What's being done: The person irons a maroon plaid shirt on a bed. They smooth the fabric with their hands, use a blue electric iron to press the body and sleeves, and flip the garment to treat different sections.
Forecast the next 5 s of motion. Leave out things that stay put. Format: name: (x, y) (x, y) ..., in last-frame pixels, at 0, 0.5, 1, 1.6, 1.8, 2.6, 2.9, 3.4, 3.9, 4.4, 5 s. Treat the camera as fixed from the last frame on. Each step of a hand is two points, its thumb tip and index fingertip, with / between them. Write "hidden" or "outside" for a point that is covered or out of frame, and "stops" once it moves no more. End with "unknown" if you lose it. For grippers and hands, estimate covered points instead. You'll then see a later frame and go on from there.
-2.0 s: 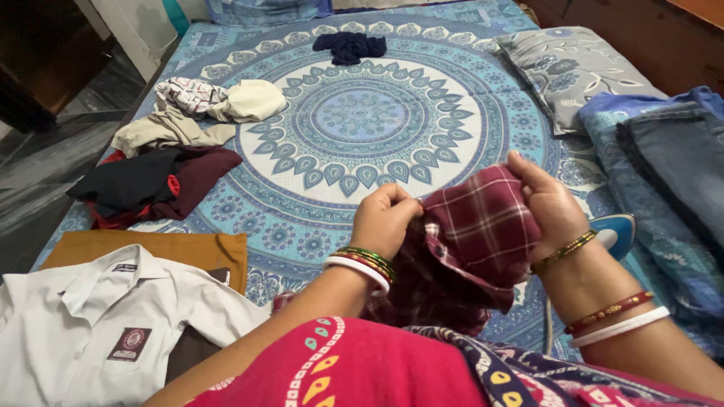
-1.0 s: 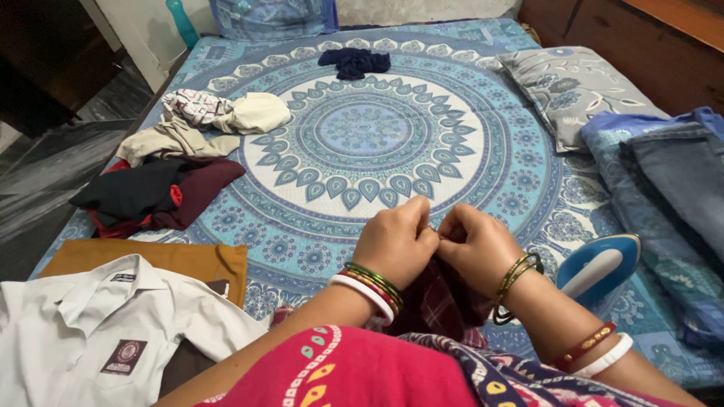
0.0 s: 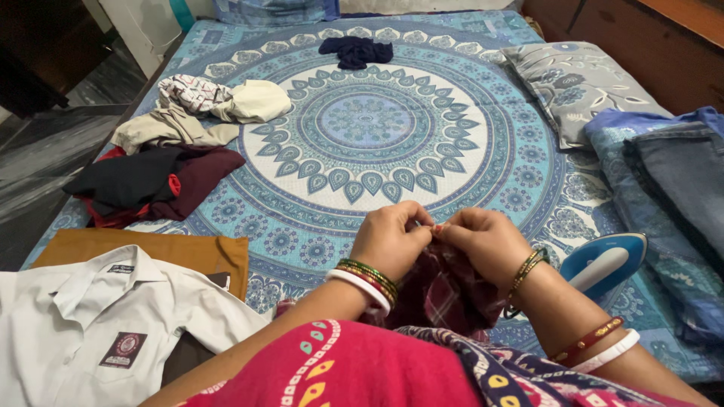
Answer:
maroon plaid shirt: (443, 291) (432, 293) (423, 282) (429, 287) (427, 287) (428, 295) (438, 278) (463, 224) (441, 250) (475, 263) (503, 241)
left hand: (427, 231)/(425, 229) (421, 241)/(414, 244) (409, 225)/(405, 226) (411, 225)/(406, 230) (417, 228)/(416, 241) (433, 237)/(428, 236) (414, 210)/(414, 211) (313, 141)/(312, 134) (318, 96)/(315, 86) (454, 184)/(459, 133) (408, 188)/(419, 184)
right hand: (440, 230)/(444, 242) (431, 240)/(431, 244) (424, 230)/(421, 237) (427, 250)/(429, 242) (430, 252)/(434, 244) (446, 252)/(453, 243) (464, 220)/(467, 218) (611, 141)/(624, 143) (587, 152)/(599, 137) (473, 200)/(458, 189) (592, 139)/(585, 134)

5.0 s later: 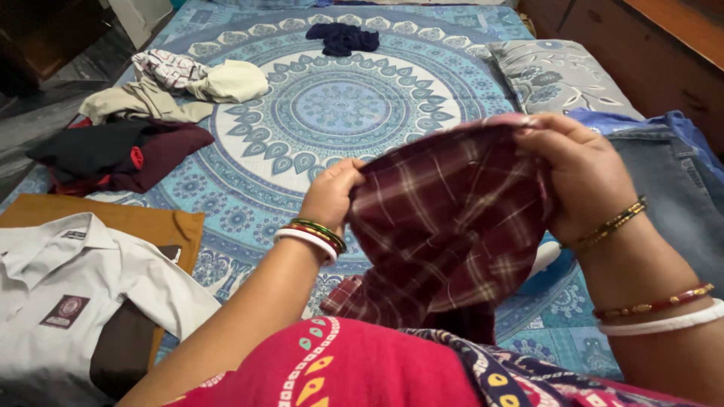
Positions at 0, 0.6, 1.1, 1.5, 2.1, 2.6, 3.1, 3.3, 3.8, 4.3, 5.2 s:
maroon plaid shirt: (447, 232) (424, 217) (392, 253) (370, 238) (388, 248) (363, 217) (395, 246) (393, 245) (393, 241) (382, 247) (312, 116)
blue and white electric iron: (549, 262) (549, 262) (549, 262) (549, 262) (549, 262) (549, 262) (537, 255) (549, 247) (527, 233) stops
left hand: (364, 176)/(375, 173) (255, 182)/(265, 171) (308, 203)/(317, 142) (343, 137)/(348, 145) (385, 144)/(383, 150) (350, 92)/(346, 102) (414, 138)/(408, 147) (409, 141)/(403, 150) (411, 150)/(411, 155) (382, 149)/(386, 147) (273, 102)/(285, 90)
right hand: (529, 135)/(522, 129) (557, 95)/(555, 88) (364, 169)/(359, 165) (358, 177)/(360, 167) (391, 173)/(391, 163) (480, 291)/(484, 303) (522, 287)/(533, 293) (550, 286)/(558, 281) (508, 286)/(505, 291) (421, 238)/(416, 236) (400, 95)/(397, 90)

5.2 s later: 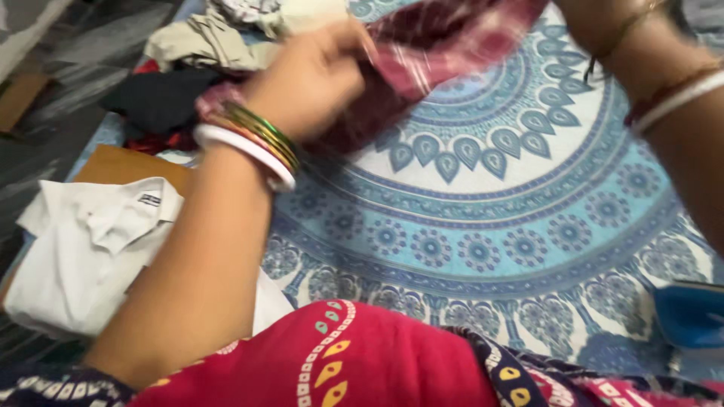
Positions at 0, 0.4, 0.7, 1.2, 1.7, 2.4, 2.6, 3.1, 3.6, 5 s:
maroon plaid shirt: (413, 62) (426, 205) (427, 223) (428, 226) (445, 229) (458, 233) stops
blue and white electric iron: (690, 314) (690, 314) (690, 314) (690, 314) (690, 314) outside outside (633, 332) (638, 255) (630, 347)
left hand: (351, 77)/(372, 58) (518, 317)/(518, 310) (523, 365)/(533, 356) (501, 386)/(510, 372) (505, 342)/(501, 333) (398, 314)/(405, 286) (390, 315)/(397, 287) (376, 315)/(393, 284) (370, 314)/(395, 283) (406, 312)/(392, 295)
right hand: (566, 39)/(563, 30) (608, 222)/(593, 211) (606, 276)/(595, 268) (564, 276)/(573, 268) (584, 329)/(574, 314) (713, 348)/outside (673, 323)/(674, 345) (581, 304)/(597, 324) (605, 259)/(615, 282) (571, 310)/(586, 329)

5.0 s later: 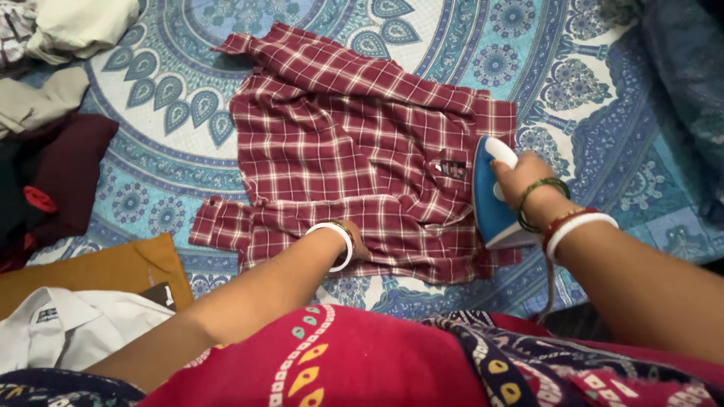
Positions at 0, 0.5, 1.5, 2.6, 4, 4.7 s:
blue and white electric iron: (500, 192) (494, 156) (510, 230) (492, 138) (501, 154) (503, 97)
left hand: (368, 259)/(350, 252) (370, 261)/(345, 255) (369, 270)/(351, 247) (363, 263)/(344, 228) (366, 263)/(347, 229) (373, 259)/(352, 227)
right hand: (495, 163)/(517, 169) (497, 127)/(519, 140) (513, 195)/(536, 199) (491, 115)/(509, 124) (500, 130)/(520, 137) (497, 91)/(514, 102)

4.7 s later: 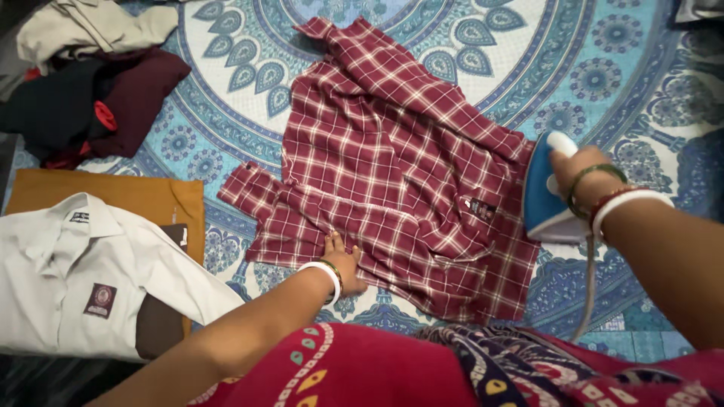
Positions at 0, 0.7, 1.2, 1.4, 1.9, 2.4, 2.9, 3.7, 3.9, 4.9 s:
maroon plaid shirt: (390, 175) (390, 175) (390, 175) (390, 175) (390, 175) (398, 178) (336, 167) (321, 243) (319, 239) (103, 116)
blue and white electric iron: (552, 189) (543, 388) outside outside outside stops
left hand: (363, 289)/(353, 247) (366, 281)/(356, 263) (368, 276)/(357, 264) (374, 270)/(361, 259) (384, 275)/(366, 260) (391, 261)/(370, 250) (451, 179)/(471, 186) (350, 240)/(393, 232) (297, 246)/(319, 180) outside
right hand: (552, 161)/(568, 177) (544, 309)/(564, 317) (707, 224)/outside (689, 225)/(722, 186) (548, 239)/(549, 245) (519, 215)/(519, 204) (422, 219)/(440, 163) (467, 149)/(466, 114) (436, 124)/(439, 112) unknown

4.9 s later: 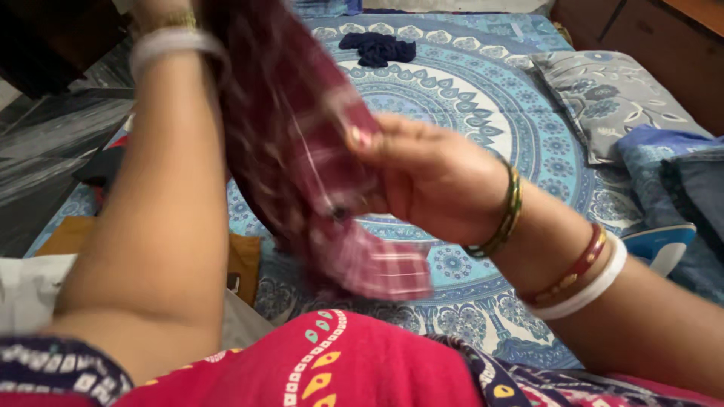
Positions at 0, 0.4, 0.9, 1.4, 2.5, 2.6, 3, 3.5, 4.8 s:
maroon plaid shirt: (305, 153) (391, 180) (426, 278) (386, 249) (384, 283) stops
blue and white electric iron: (658, 249) (658, 249) (658, 249) (658, 249) (531, 306) (528, 299) (509, 245) (498, 207) (521, 316)
left hand: (198, 1)/outside (394, 53)/(388, 50) (478, 198)/(472, 199) (493, 271)/(488, 230) (363, 304)/(348, 287) (355, 307)/(338, 287) (355, 306)/(337, 287) (355, 311)/(338, 281) (354, 315)/(338, 286)
right hand: (367, 142)/(333, 141) (446, 207)/(426, 200) (510, 335)/(510, 342) (537, 346)/(541, 351) (509, 332)/(526, 341) (508, 322)/(525, 332) (498, 263)/(514, 272) (490, 228)/(504, 238) (510, 343)/(529, 352)

